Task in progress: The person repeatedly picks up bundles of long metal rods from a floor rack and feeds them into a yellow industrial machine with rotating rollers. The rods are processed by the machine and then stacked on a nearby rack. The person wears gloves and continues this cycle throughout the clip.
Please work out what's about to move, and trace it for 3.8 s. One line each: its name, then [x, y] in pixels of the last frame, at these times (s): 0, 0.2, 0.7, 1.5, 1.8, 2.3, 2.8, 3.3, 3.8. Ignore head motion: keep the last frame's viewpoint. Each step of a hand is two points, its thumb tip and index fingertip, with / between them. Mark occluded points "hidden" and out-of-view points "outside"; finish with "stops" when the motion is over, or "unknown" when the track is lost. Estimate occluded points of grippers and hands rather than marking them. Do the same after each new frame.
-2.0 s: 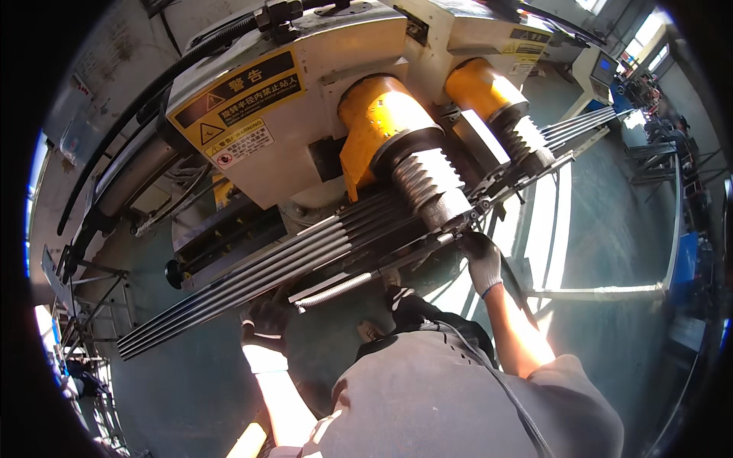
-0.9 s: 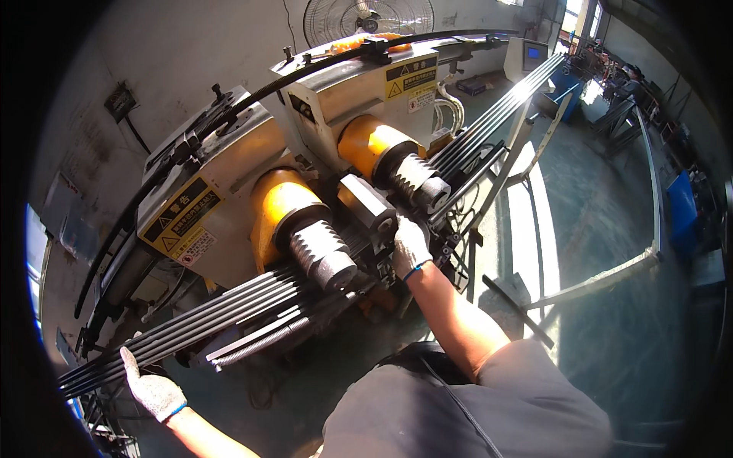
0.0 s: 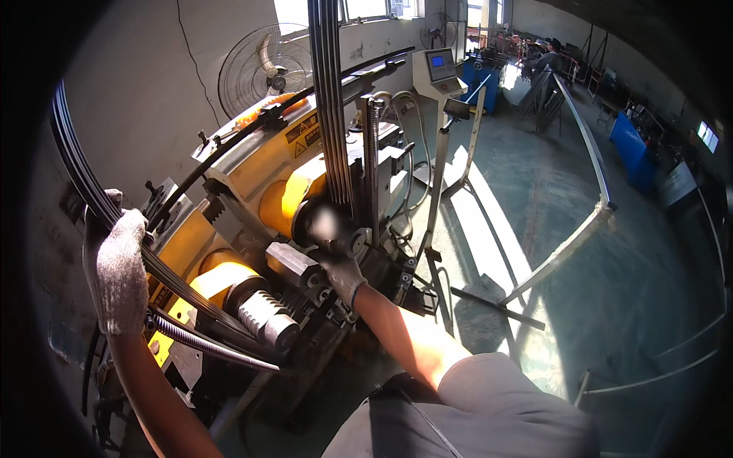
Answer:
bundle of metal rods: [300, 307] [298, 309] [300, 308] [303, 303] [300, 307] [305, 305] [307, 312] [304, 308] [350, 346]
left hand: [123, 243]/[126, 231] [123, 231]/[129, 221] [129, 243]/[128, 226] [127, 227]/[125, 214] [115, 247]/[126, 246] [133, 267]/[136, 253] [124, 279]/[133, 274] [130, 294]/[133, 287] outside
right hand: [310, 261]/[305, 252] [308, 260]/[304, 250] [310, 264]/[304, 253] [312, 271]/[305, 253] [305, 272]/[301, 259] [317, 279]/[317, 273] [322, 274]/[315, 281] [325, 276]/[318, 282] [362, 300]/[350, 287]

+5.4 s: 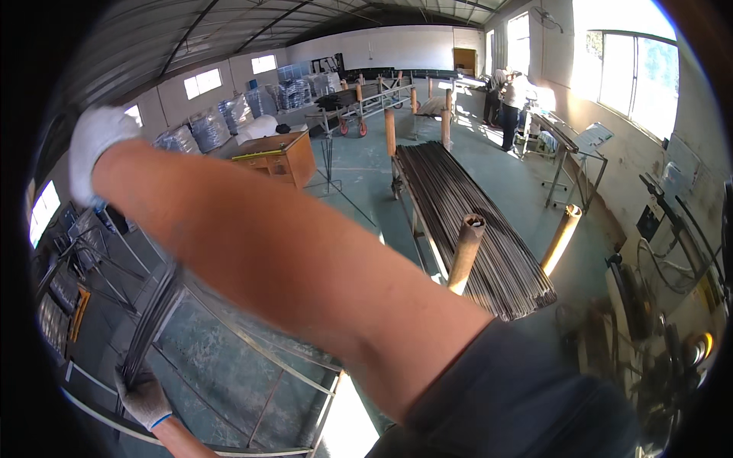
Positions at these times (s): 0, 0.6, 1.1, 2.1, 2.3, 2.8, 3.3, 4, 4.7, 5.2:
bundle of metal rods: hidden hidden hidden hidden hidden [481, 278] [488, 308] [514, 359] [616, 365] [636, 399]
left hand: [118, 370]/[119, 359] [299, 362]/[307, 360] [537, 207]/[537, 204] [547, 246]/[545, 253] [529, 254]/[529, 263] [525, 268]/[524, 276] [510, 288]/[512, 291] [565, 228]/[567, 230] [657, 238]/[660, 239] [660, 271]/[661, 276]
right hand: [103, 180]/[108, 173] [433, 313]/[433, 303] [500, 306]/[517, 298] [497, 313]/[505, 314] [498, 313]/[499, 314] [517, 290]/[516, 298] [567, 384]/[573, 388] outside [654, 440]/[653, 437] unknown

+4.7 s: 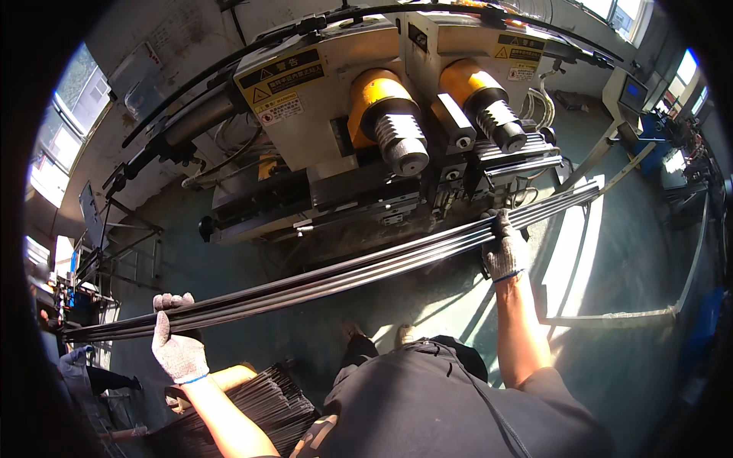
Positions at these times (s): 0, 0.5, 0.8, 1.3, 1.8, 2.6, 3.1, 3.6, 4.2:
bundle of metal rods: [349, 275] [390, 205] [395, 203] [388, 207] [385, 221] [325, 215] [297, 221] [355, 223] [414, 271]
left hand: [160, 313]/[160, 297] [210, 234]/[217, 230] [235, 216]/[240, 227] [224, 219]/[235, 217] [236, 221]/[239, 238] [177, 244]/[183, 238] [144, 257]/[151, 250] [140, 274]/[150, 262] [263, 260]/[273, 252]
right hand: [503, 212]/[493, 211] [483, 157]/[473, 151] [475, 166]/[471, 170] [484, 154]/[465, 160] [494, 193]/[482, 191] [442, 254]/[438, 265] [435, 281]/[436, 292] [408, 268]/[408, 276] [470, 260]/[475, 265]

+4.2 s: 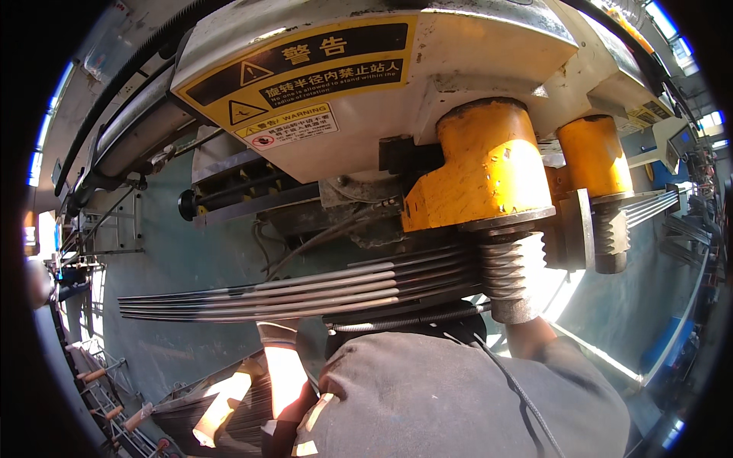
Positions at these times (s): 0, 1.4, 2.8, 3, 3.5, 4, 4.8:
bundle of metal rods: [429, 275] [505, 203] [515, 233] [518, 235] [515, 233] [515, 230] [508, 237]
left hand: [267, 291]/[278, 279] [168, 316]/[177, 280] unknown
right hand: [491, 277]/[493, 280] [536, 227]/[543, 216] [554, 217]/[564, 189] [562, 216]/[567, 190] [556, 215]/[562, 191] [559, 209]/[558, 192] [542, 218]/[537, 215]

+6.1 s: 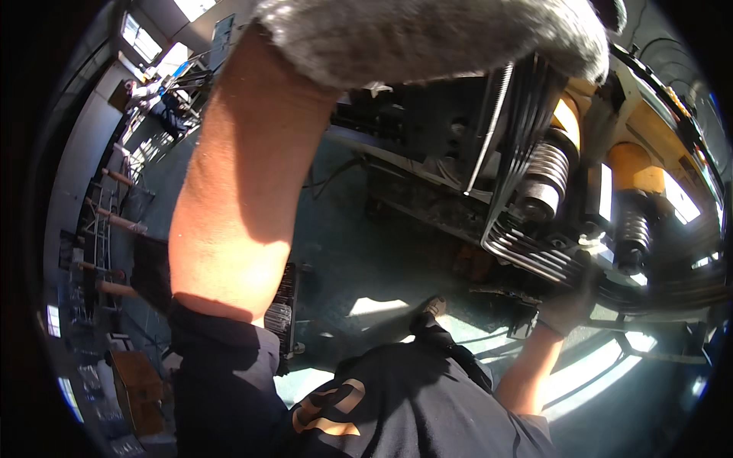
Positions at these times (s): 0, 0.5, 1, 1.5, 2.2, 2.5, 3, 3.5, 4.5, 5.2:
bundle of metal rods: [555, 269] [355, 392] outside hidden hidden hidden hidden hidden hidden hidden
left hand: outside [186, 430]/[171, 423] outside unknown
right hand: [587, 268]/[585, 256] [458, 265]/[464, 241] [219, 379]/[217, 367] unknown

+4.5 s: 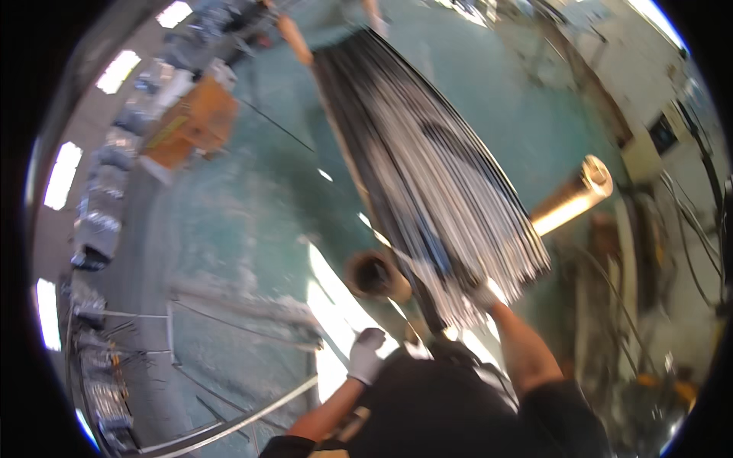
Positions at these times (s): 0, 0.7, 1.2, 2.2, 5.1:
left hand: [376, 332]/[379, 331] [420, 316]/[417, 320] [407, 322]/[407, 320] [408, 324]/[411, 325] [676, 300]/[672, 299]
right hand: [461, 291]/[471, 285] [476, 287]/[481, 292] [472, 283]/[476, 282] [463, 286]/[481, 276] [638, 456]/[639, 451]

